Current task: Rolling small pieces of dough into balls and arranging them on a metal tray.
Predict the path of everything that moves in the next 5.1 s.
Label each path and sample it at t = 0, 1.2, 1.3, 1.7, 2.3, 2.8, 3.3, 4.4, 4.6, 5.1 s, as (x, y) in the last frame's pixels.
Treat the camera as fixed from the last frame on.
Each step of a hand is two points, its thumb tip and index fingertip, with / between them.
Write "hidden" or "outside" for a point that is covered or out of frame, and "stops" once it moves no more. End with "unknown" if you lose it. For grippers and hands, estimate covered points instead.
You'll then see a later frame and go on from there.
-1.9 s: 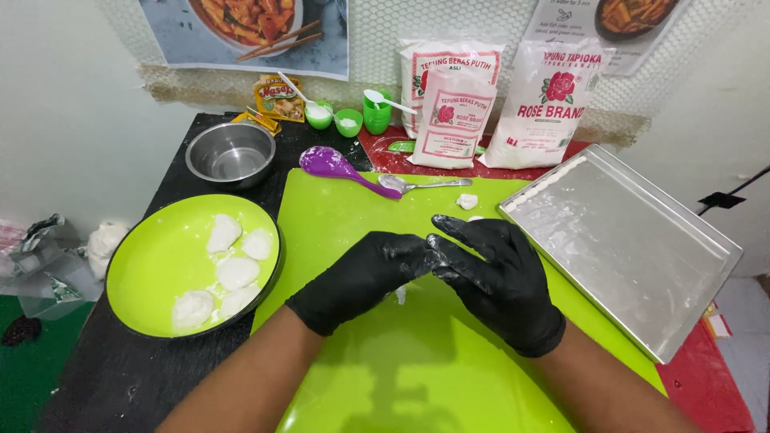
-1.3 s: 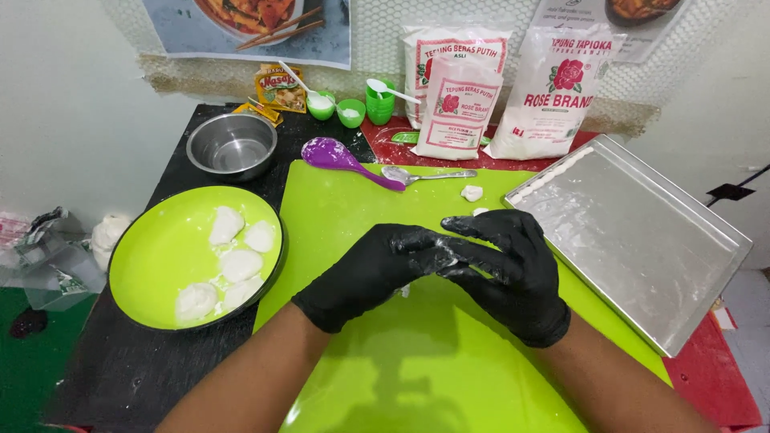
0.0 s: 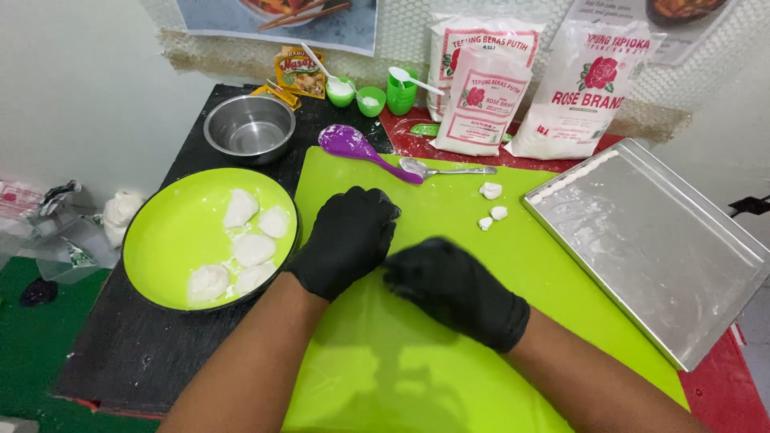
small white dough piece: hidden (442, 331) (444, 324) (451, 300) (462, 267) (465, 268) hidden (478, 253) (480, 261) (483, 278)
left hand: (395, 221)/(389, 224) (395, 229)/(394, 221) (395, 229)/(394, 221) (397, 231)/(395, 219) (397, 232)/(396, 217) (398, 233)/(397, 218) (400, 235)/(397, 217) (458, 244)/(466, 236) (413, 230)/(417, 214) (409, 238)/(411, 221)
right hand: (393, 286)/(389, 276) (435, 341)/(433, 330) (431, 385)/(433, 372) (466, 268)/(463, 256) (470, 272)/(459, 263) (477, 258)/(472, 252) (467, 269)/(461, 257) (470, 263)/(475, 239) (478, 252)/(479, 240) (484, 282)/(484, 269)

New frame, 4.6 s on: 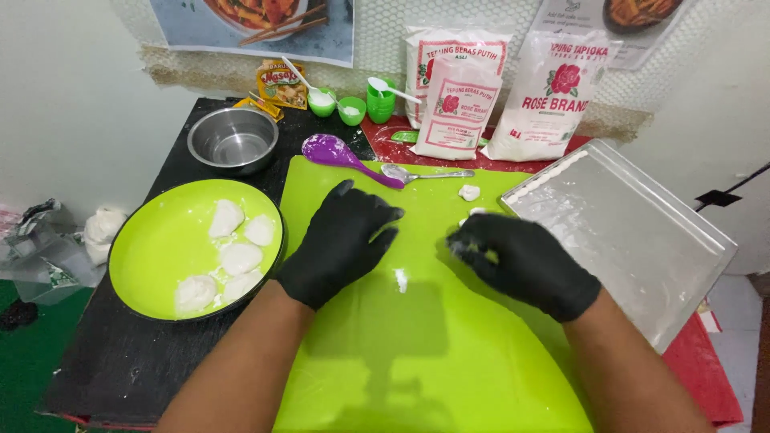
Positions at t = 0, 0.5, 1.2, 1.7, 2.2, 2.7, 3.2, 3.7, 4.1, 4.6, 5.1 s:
small white dough piece: (459, 259) (464, 275) (434, 255) hidden hidden hidden hidden hidden (446, 279) (441, 267) (437, 260)
left hand: (396, 233)/(399, 217) (393, 241)/(395, 224) (389, 242)/(394, 223) stops
right hand: (457, 250)/(458, 239) (465, 279)/(465, 267) (429, 298)/(421, 230) (458, 333)/(440, 262) (449, 323)/(435, 253) (424, 304)/(414, 243) (480, 359)/(459, 285) (401, 266)/(396, 205) (469, 343)/(450, 278) (440, 316)/(432, 246) (440, 306)/(426, 241)

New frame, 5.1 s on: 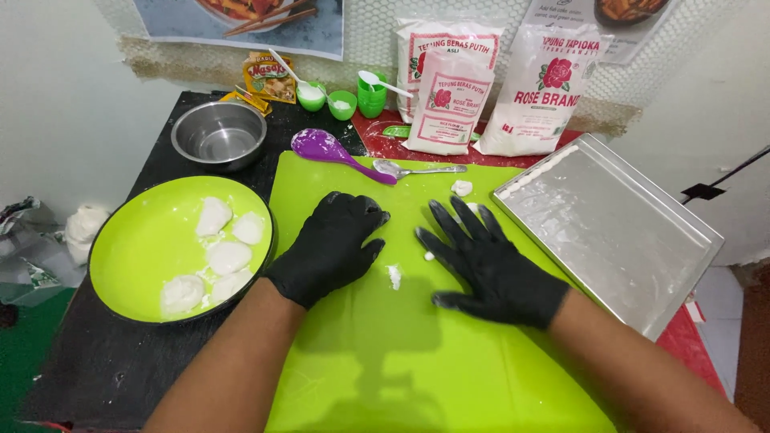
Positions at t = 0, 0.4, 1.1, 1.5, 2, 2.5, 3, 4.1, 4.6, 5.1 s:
small white dough piece: (431, 256) (465, 286) (464, 287) (463, 288) (551, 206) (606, 153) hidden (589, 142) (589, 144) (595, 145)
right hand: (434, 302)/(419, 236) (497, 358)/(475, 280) (441, 316)/(427, 264) (477, 297)/(462, 276) (479, 282)/(476, 277) (607, 147)/(610, 136) (597, 139)/(600, 130) (596, 140)/(594, 132) (606, 142)/(594, 132) (599, 146)/(595, 137)

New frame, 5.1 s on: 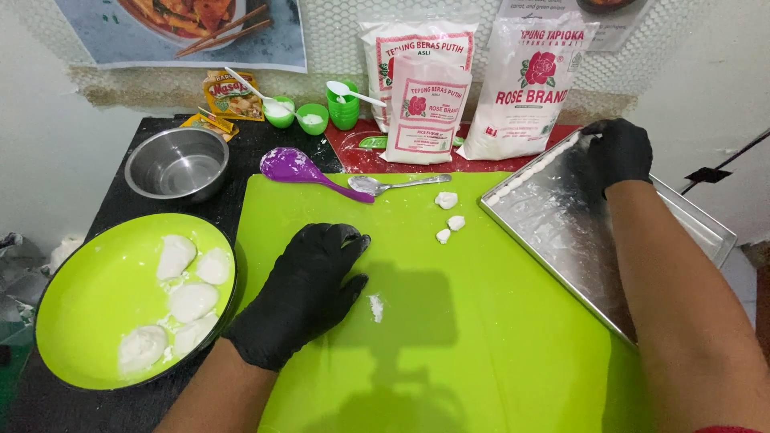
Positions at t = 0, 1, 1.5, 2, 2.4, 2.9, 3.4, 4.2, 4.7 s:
small white dough piece: (587, 140) (588, 135) (588, 132) (585, 131) (576, 137) (559, 150) stops
left hand: (360, 278)/(364, 243) (362, 277)/(365, 242) (361, 278)/(365, 241) (361, 278)/(365, 242) (359, 272)/(364, 241) (360, 275)/(360, 247) (358, 274)/(360, 245) (349, 264)/(358, 247) (352, 268)/(360, 247)
right hand: (591, 139)/(586, 130) (586, 146)/(586, 141) (589, 148)/(597, 127) (588, 148)/(594, 146) (587, 121)/(582, 105) (439, 247)/(430, 232) (440, 328)/(436, 320) (385, 301)/(346, 300) (388, 299)/(366, 297)

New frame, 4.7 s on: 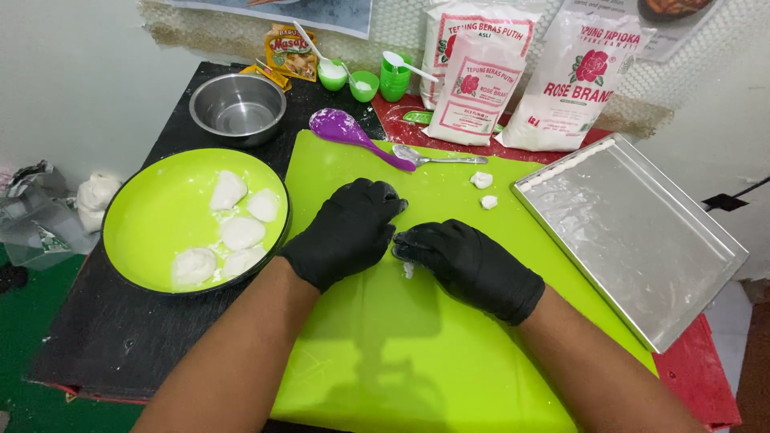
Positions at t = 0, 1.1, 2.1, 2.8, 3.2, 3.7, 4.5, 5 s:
small white dough lump: hidden (436, 259) hidden hidden hidden hidden (479, 253) (453, 297)
right hand: (427, 257)/(406, 252) (446, 259)/(436, 250) (445, 257)/(437, 247) (436, 232)/(426, 224) (453, 236)/(448, 228) (453, 254)/(450, 248) (485, 251)/(478, 247) (451, 304)/(449, 298)

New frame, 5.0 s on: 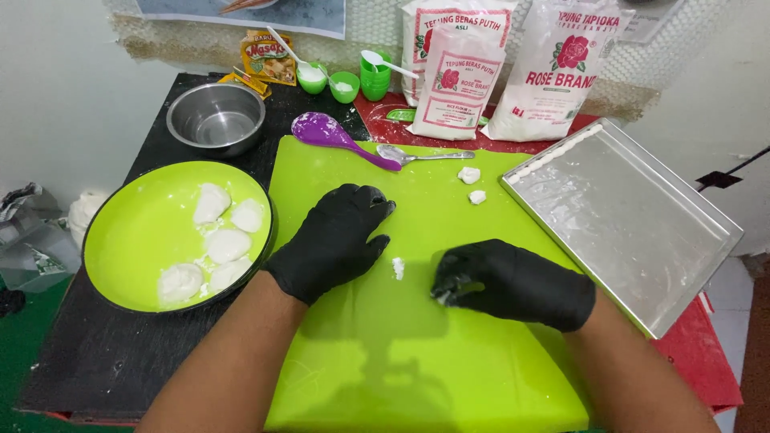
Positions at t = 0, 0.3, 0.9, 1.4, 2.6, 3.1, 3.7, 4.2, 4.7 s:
small white dough lump: (443, 297) hidden hidden hidden hidden (394, 208) hidden hidden (433, 257)
left hand: (388, 238)/(390, 207) (389, 238)/(390, 205) (382, 225)/(382, 194) (356, 226)/(364, 200) (361, 224)/(364, 194) (363, 222)/(364, 192) (363, 225)/(364, 197) (365, 221)/(365, 192) (369, 217)/(366, 197)
right hand: (441, 304)/(438, 298) (439, 305)/(436, 297) (451, 259)/(444, 253) (443, 216)/(433, 200) (414, 204)/(412, 196) (399, 210)/(395, 205) (440, 242)/(435, 231) (413, 251)/(398, 251) (435, 260)/(432, 249)

